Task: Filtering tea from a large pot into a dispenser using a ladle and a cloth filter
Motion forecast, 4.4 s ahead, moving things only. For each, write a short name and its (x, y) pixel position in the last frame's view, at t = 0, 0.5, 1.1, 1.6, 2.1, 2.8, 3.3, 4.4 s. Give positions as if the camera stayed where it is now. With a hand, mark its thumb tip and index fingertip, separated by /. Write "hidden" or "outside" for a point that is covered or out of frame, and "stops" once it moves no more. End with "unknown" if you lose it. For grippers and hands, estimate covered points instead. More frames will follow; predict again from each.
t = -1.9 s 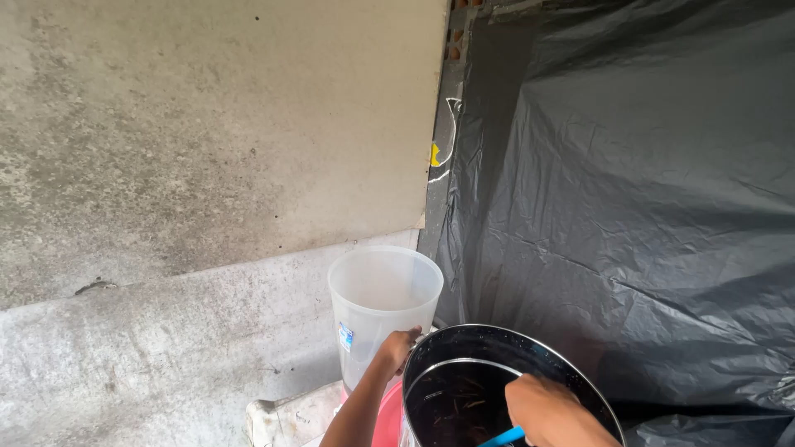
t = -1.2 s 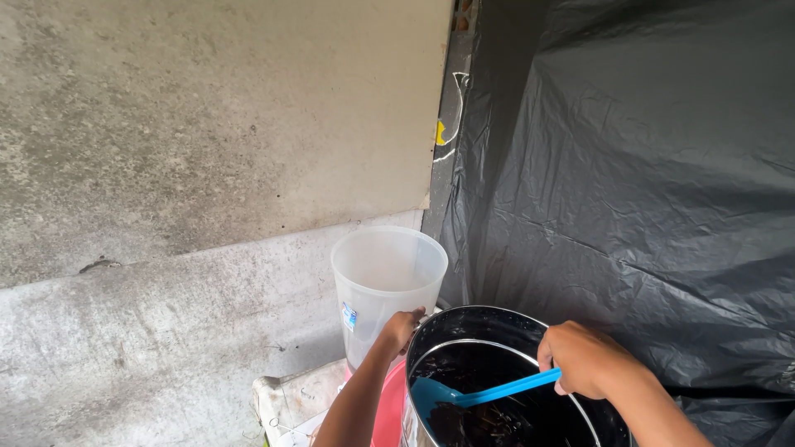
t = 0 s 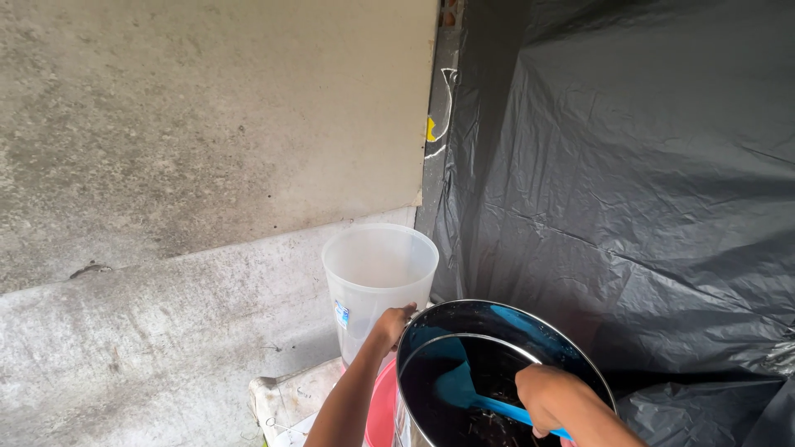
blue plastic ladle: (482, 402) (481, 410) (476, 398) (490, 367) (480, 370) (494, 394) (497, 392) (502, 373)
left hand: (414, 301)/(418, 319) (415, 302)/(419, 319) (416, 303)/(418, 320) (415, 303)/(417, 318) (417, 303)/(416, 321) (403, 309)/(397, 343) (357, 337)/(341, 353) (319, 339)/(306, 348)
right hand: (543, 439)/(542, 416) (532, 434)/(541, 433) (553, 401)/(555, 410) (598, 383)/(594, 400) (553, 374)/(575, 390) (561, 382)/(584, 399) (578, 380)/(601, 402) (582, 361)/(606, 381)

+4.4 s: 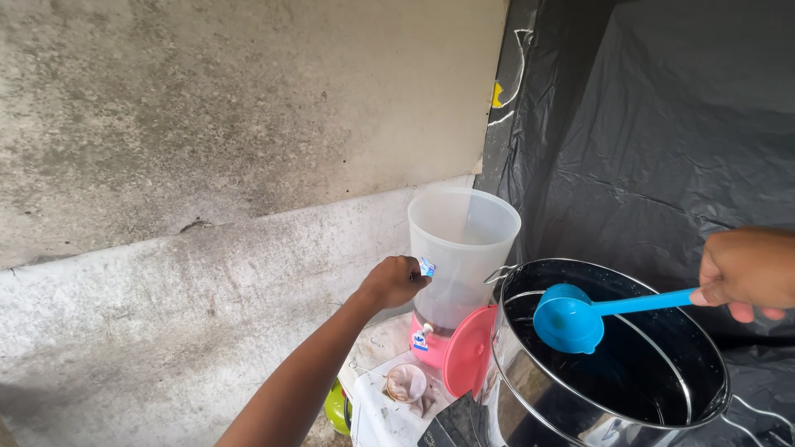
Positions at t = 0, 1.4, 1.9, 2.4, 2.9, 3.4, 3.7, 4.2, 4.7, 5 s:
blue plastic ladle: (609, 308) (505, 210) (477, 236) (463, 255) (466, 286) (466, 289) (474, 276) (466, 268) (547, 252) (488, 335)
left hand: (426, 278)/(413, 286) (414, 222)/(418, 213) (424, 225)/(428, 216) (422, 223)/(425, 219) (430, 227)/(433, 225) (432, 220)/(431, 222) (436, 206)/(431, 221) (426, 152)/(417, 178) (413, 149)/(406, 161) (429, 171)/(426, 177)
right hand: (697, 296)/(721, 314) (536, 207)/(543, 216) (495, 212)/(501, 218) (479, 220)/(481, 225) (477, 242)/(471, 244) (469, 260)/(476, 254) (462, 236)/(473, 233) (446, 214)/(454, 209) (531, 204)/(531, 200) (507, 161)/(515, 159)

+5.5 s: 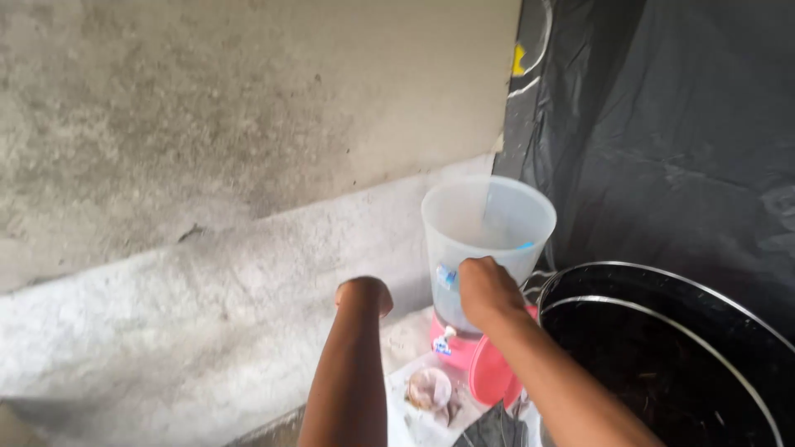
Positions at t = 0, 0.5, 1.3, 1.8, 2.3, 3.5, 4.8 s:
white cloth filter with wire handle: (427, 389) (427, 389) (427, 389) (427, 389) (422, 384) (424, 379) (407, 325)
left hand: (378, 318)/(373, 317) (386, 385)/(391, 366) (396, 379)/(393, 368) (396, 364)/(400, 370) (401, 369)/(397, 372) (398, 391)/(401, 392) (368, 335)/(371, 334)
right hand: (479, 291)/(468, 293) (440, 366)/(430, 364) (438, 386)/(438, 388) (448, 390)/(445, 393) (437, 390)/(434, 389) (429, 404)/(430, 382) (423, 331)/(423, 323)

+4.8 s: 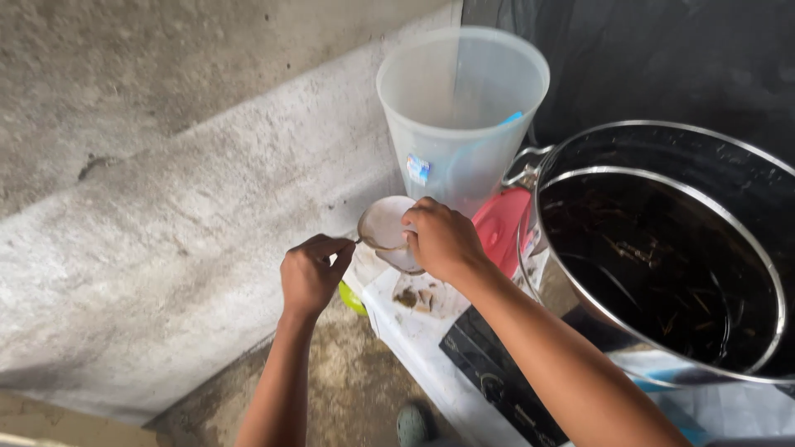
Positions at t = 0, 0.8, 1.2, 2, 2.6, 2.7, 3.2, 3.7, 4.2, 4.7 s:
blue plastic ladle: (475, 140) (475, 140) (475, 140) (465, 145) (476, 113) (488, 108) (514, 77) (520, 58) (522, 68) (573, 33)
white cloth filter with wire handle: (390, 230) (431, 80) outside (430, 50) (427, 54) (426, 49) (408, 9) (414, 67) (433, 82) (435, 65)
left hand: (348, 251)/(352, 249) (348, 92)/(357, 83) outside (379, 68)/(386, 67) (383, 76)/(389, 74) (382, 73)/(388, 72) (364, 46)/(369, 41) (371, 83)/(375, 85) (393, 100)/(395, 107) (393, 90)/(396, 97)
right hand: (410, 237)/(408, 228) (465, 42)/(457, 31) outside (451, 142)/(478, 135) (527, 87)/(526, 97) (543, 84)/(542, 101) (596, 56)/(599, 91) (602, 67)/(607, 95) (610, 80)/(609, 102) (694, 63)/(665, 95)

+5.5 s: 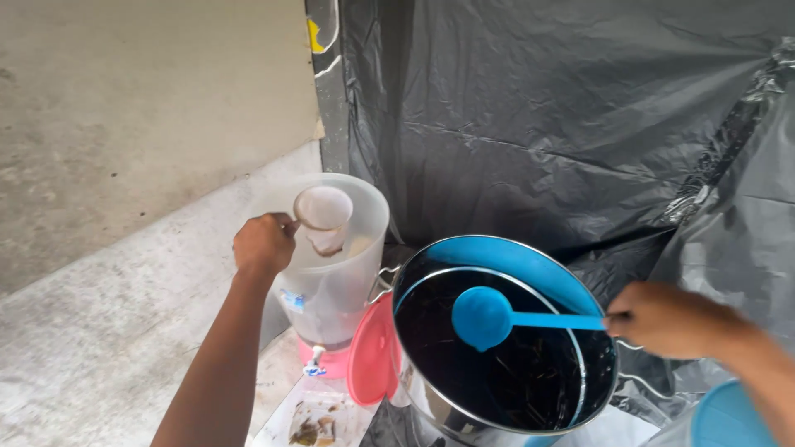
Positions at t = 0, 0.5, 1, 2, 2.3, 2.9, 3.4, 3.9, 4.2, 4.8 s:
blue plastic ladle: (523, 319) (500, 324) (504, 340) (519, 313) (500, 302) (472, 303) (473, 295) (489, 297) (499, 295) (504, 291)
left hand: (291, 226)/(294, 229) (294, 227)/(295, 238) (294, 227)/(296, 236) (291, 227)/(293, 237) (293, 227)/(294, 237) (293, 228)/(294, 241) stops
right hand: (605, 325)/(637, 342) (582, 354)/(565, 354) (571, 348)/(595, 373) (609, 340)/(626, 372) (579, 322)/(587, 338) (528, 302)/(581, 326) (535, 292)/(577, 318) (557, 298)/(596, 318) (566, 298)/(597, 310) (581, 287)/(636, 305)

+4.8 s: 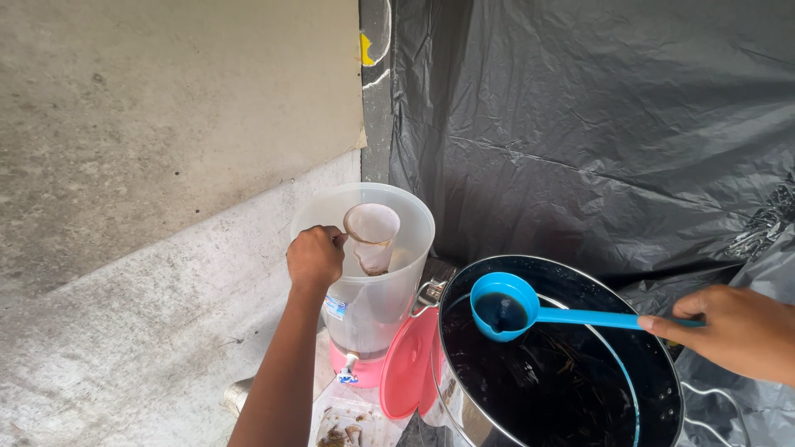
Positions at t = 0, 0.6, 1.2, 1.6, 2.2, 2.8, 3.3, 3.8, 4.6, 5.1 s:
blue plastic ladle: (553, 315) (528, 226) (418, 178) (407, 182) (403, 181) (395, 191) (437, 179) (578, 287) (565, 352) (552, 361)
right hand: (640, 318)/(704, 344) (635, 233)/(669, 279) (473, 191)/(495, 205) (462, 201)/(483, 204) (462, 206)/(484, 204) (456, 215)/(473, 207) (505, 205)/(523, 200) (700, 275)/(737, 292) (645, 341)/(629, 354) (624, 350)/(612, 366)

